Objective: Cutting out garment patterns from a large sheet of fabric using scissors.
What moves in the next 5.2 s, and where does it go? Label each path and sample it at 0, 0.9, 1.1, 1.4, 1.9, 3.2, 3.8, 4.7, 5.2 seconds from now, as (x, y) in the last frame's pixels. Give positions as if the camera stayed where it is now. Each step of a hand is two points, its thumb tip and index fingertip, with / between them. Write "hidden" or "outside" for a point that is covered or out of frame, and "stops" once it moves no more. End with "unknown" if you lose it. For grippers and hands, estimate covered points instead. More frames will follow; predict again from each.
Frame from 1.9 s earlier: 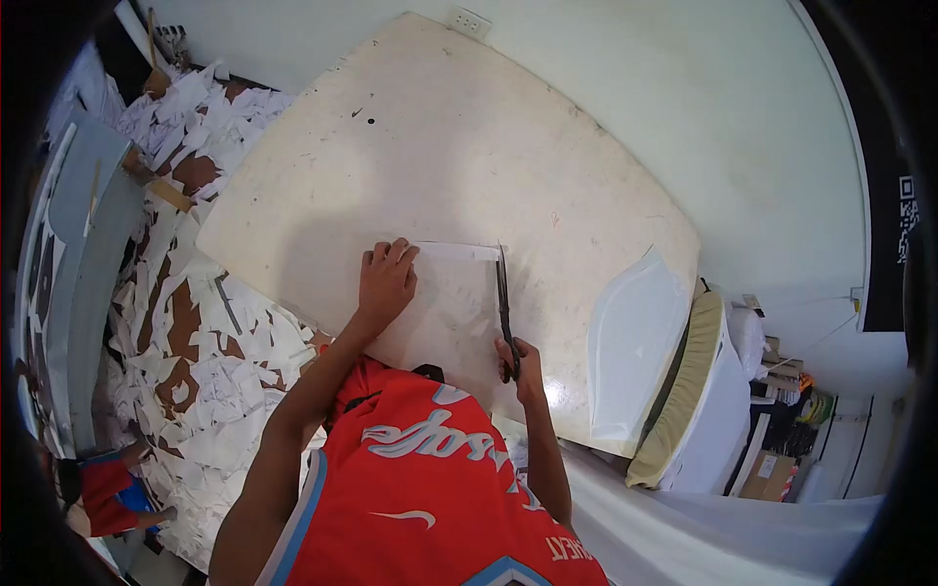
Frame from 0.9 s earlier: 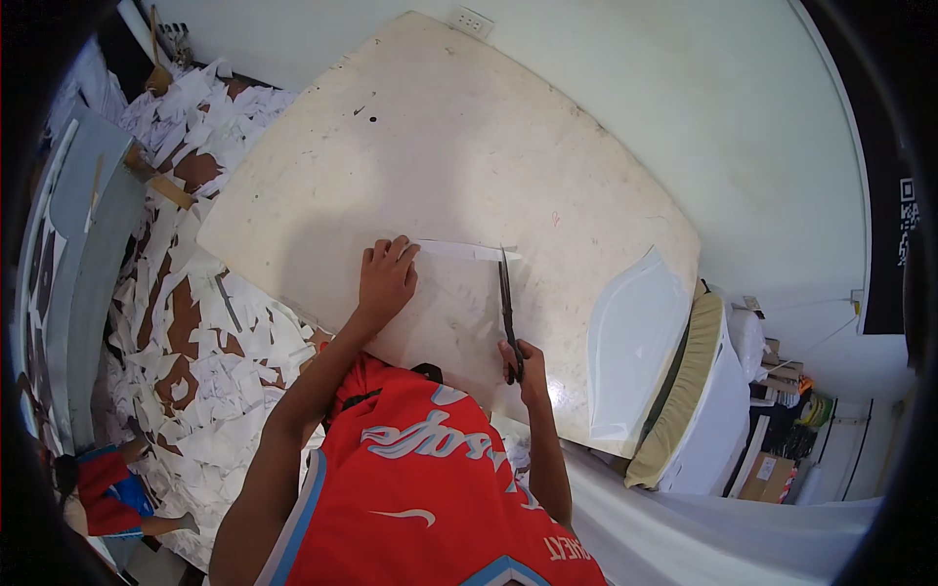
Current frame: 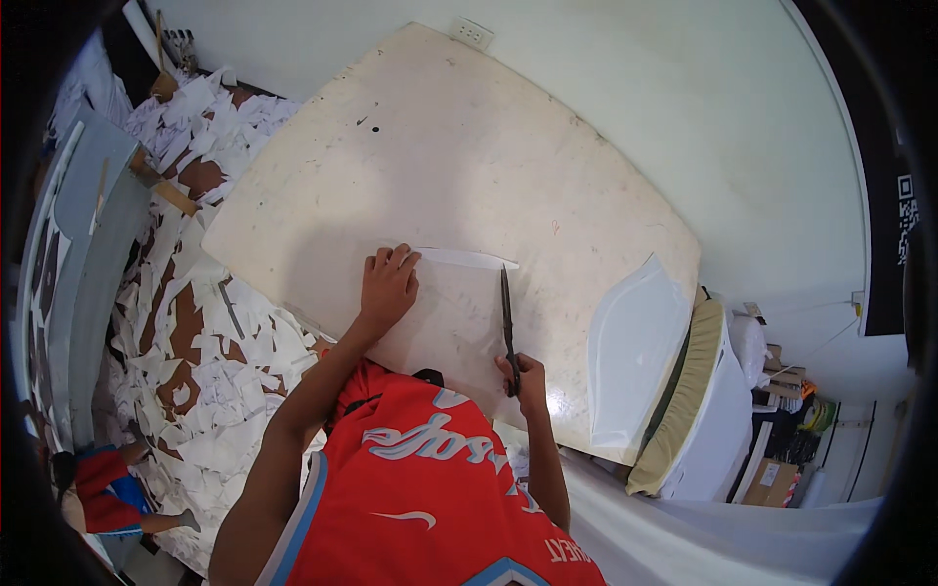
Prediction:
black scissors: (509, 334) (512, 333) (508, 338) (515, 335) (514, 332) (599, 372) (475, 389) (449, 366) (452, 372)
right hand: (496, 356)/(505, 372) (502, 354)/(508, 371) (498, 359)/(504, 375) (504, 356)/(508, 371) (505, 351)/(511, 370) (560, 384)/(560, 394) (467, 416)/(474, 436) (423, 386)/(423, 405) (429, 398)/(435, 416)

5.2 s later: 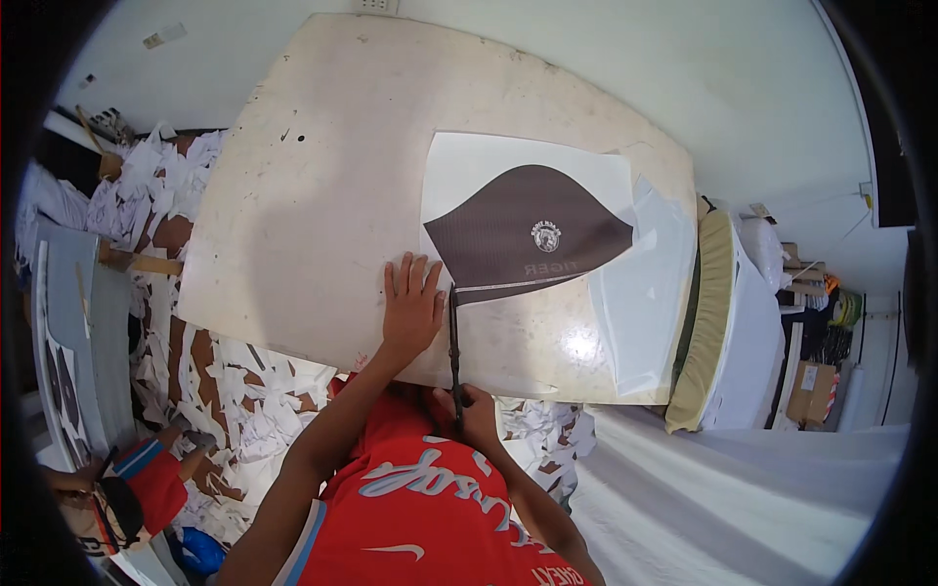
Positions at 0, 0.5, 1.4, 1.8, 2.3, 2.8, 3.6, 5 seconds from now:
black scissors: (454, 357) (472, 336) (461, 303) (453, 287) (505, 335) (499, 374) (493, 339) (480, 290)
brown printed sleeve pattern sheet: (542, 234) (547, 243) (540, 240) (538, 241) (541, 238) (538, 203) (506, 184) (501, 183)
left hand: (441, 294)/(437, 264) (440, 290)/(433, 259) (438, 292)/(431, 263) (434, 297)/(430, 270) (440, 231)/(444, 217) (443, 272)/(453, 253) (457, 292)/(461, 272) (448, 288)/(456, 270)
right hand: (437, 392)/(450, 406) (461, 368)/(477, 380) (453, 332)/(469, 345) (447, 317)/(463, 330) (493, 374)/(502, 385) (494, 413)/(511, 417) (486, 373)/(494, 388) (478, 323)/(493, 337)

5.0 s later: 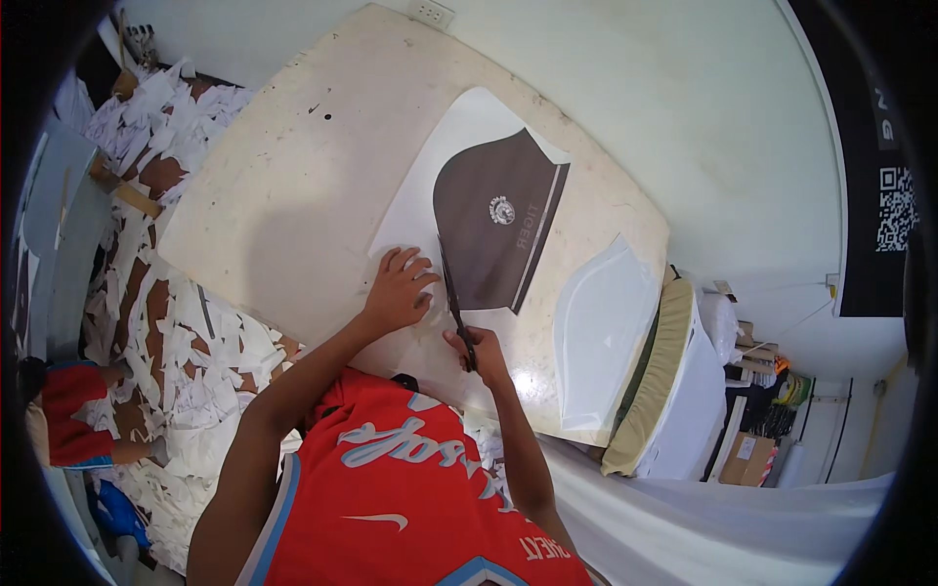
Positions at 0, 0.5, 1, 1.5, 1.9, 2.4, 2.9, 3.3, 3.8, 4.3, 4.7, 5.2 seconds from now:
black scissors: (454, 305) (441, 265) (437, 297) (434, 283) (424, 284) (412, 273) (415, 282) (415, 271) (414, 257) (417, 267) (417, 255) (432, 209)
brown printed sleeve pattern sheet: (498, 211) (495, 205) (490, 219) (490, 206) (485, 197) (484, 211) (480, 200) (483, 198) (483, 199) (488, 229) (491, 232) (494, 235)
left hand: (425, 296)/(437, 280) (425, 295)/(433, 277) (406, 217)/(423, 190) (405, 225)/(414, 190) (406, 239)/(406, 194) (397, 259)/(403, 210) (394, 205)/(399, 173) (400, 211)/(396, 170) (401, 216)/(399, 172) (404, 247)/(407, 199) unknown
right hand: (446, 335)/(456, 351) (433, 289)/(443, 307) (424, 320)/(440, 343) (420, 308)/(434, 331) (410, 304)/(424, 327) (398, 298)/(410, 323) (399, 300)/(409, 328) (399, 292)/(410, 318) (395, 279)/(407, 304) (397, 290)/(409, 317) (399, 273)/(406, 300) (415, 231)/(427, 254)

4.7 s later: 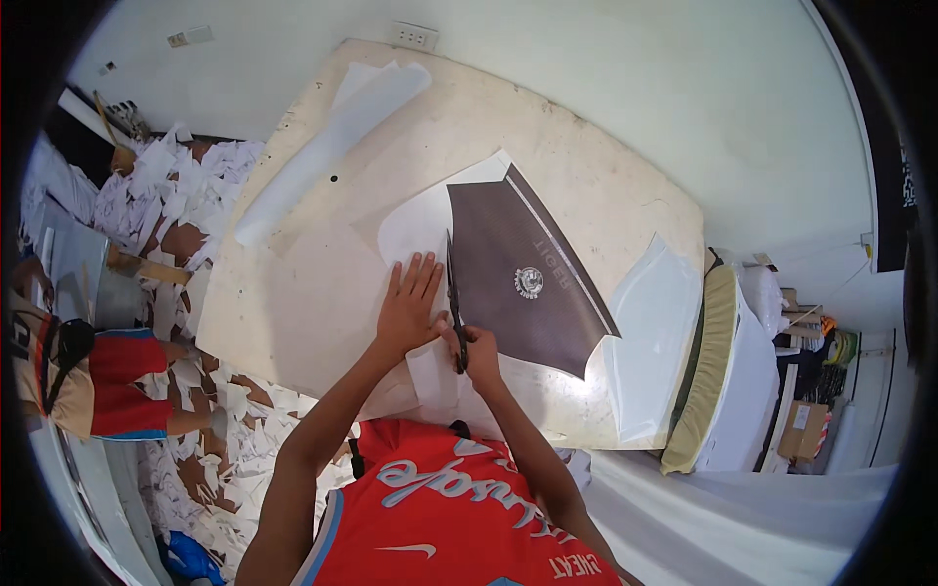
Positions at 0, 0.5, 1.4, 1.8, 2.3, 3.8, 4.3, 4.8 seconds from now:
black scissors: (454, 303) (461, 255) (512, 414) (473, 384) (464, 371) (452, 321) (505, 360) (537, 387)
brown printed sleeve pattern sheet: (525, 268) (529, 272) (502, 233) (503, 233) (508, 228) (499, 206) (526, 211) (526, 211)
large curved white offcut: hidden (397, 266) (291, 345) (291, 345) (291, 345) (291, 345) hidden hidden
right hand: (440, 325)/(452, 349) (448, 282)/(464, 302) (502, 449)/(511, 455) (479, 421)/(491, 424) (466, 404)/(479, 412) (465, 356)/(493, 354) (507, 409)/(531, 400) (531, 427)/(547, 413)

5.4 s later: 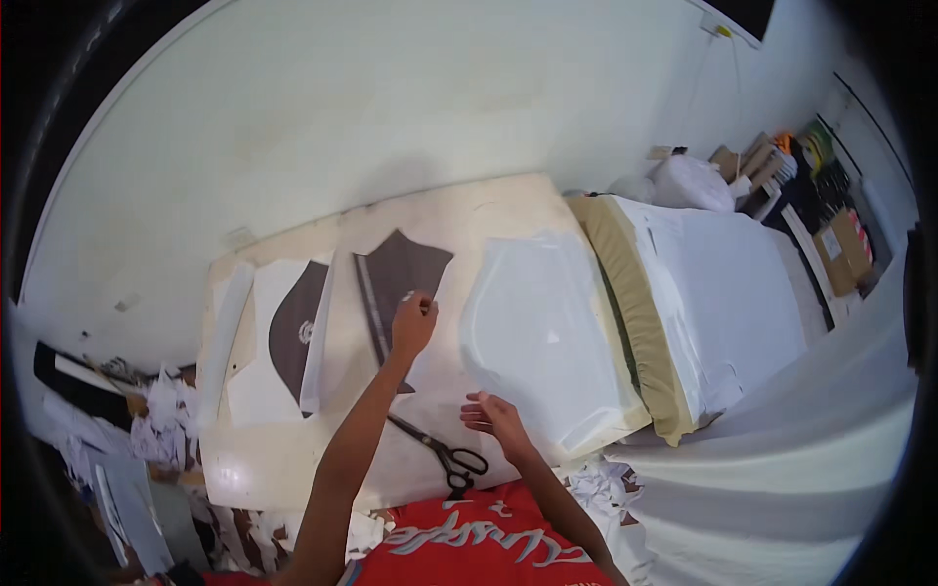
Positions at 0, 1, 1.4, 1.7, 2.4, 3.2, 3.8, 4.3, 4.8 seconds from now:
black scissors: (437, 447) (437, 447) (437, 447) (437, 447) (445, 448) (410, 458) (400, 450) (390, 432) (369, 414)
brown printed sleeve pattern sheet: (399, 290) (544, 346) (535, 340) (541, 327) stops
brown printed sleeve pattern sheet: (298, 334) (298, 334) (298, 334) (298, 334) (329, 316) (346, 329) (360, 340) stops
left hand: (437, 304)/(430, 303) (502, 385)/(494, 384) (504, 385)/(496, 378) (424, 379)/(422, 366) (344, 385)/(325, 370) unknown
right hand: (483, 393)/(468, 396) (583, 394)/(606, 387) (584, 382)/(601, 368) (583, 378)/(594, 364) (486, 485)/(484, 464) (444, 482)/(454, 489) (423, 473)/(444, 480) (418, 457)/(440, 463) (387, 434)/(409, 440)

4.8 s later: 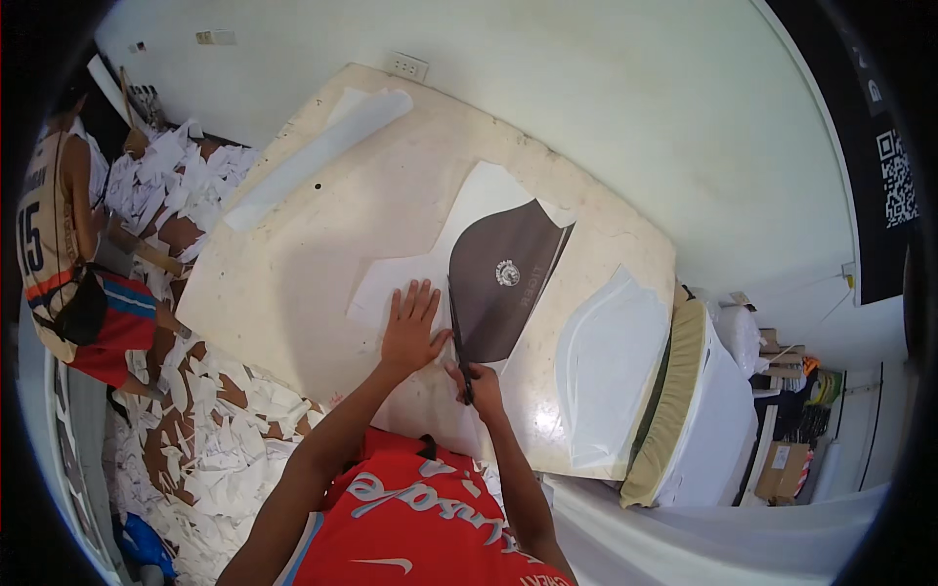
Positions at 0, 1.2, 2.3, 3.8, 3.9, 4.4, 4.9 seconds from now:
black scissors: (459, 346) (438, 304) (434, 312) (443, 261) (446, 255) (459, 238) (466, 229)
brown printed sleeve pattern sheet: (504, 272) (494, 263) (501, 274) (510, 257) (511, 256) (516, 245) (522, 228)
left hand: (447, 330)/(435, 290) (421, 348)/(426, 318) (432, 249)/(437, 220) (433, 256)/(438, 228) (433, 257)/(438, 228) (431, 259)/(435, 229) (434, 246)/(430, 227)
right hand: (446, 367)/(460, 383) (428, 321)/(435, 345) (411, 333)/(419, 363) (426, 274)/(430, 303) (430, 271)/(435, 301) (445, 255)/(452, 282) (454, 251)/(464, 275)

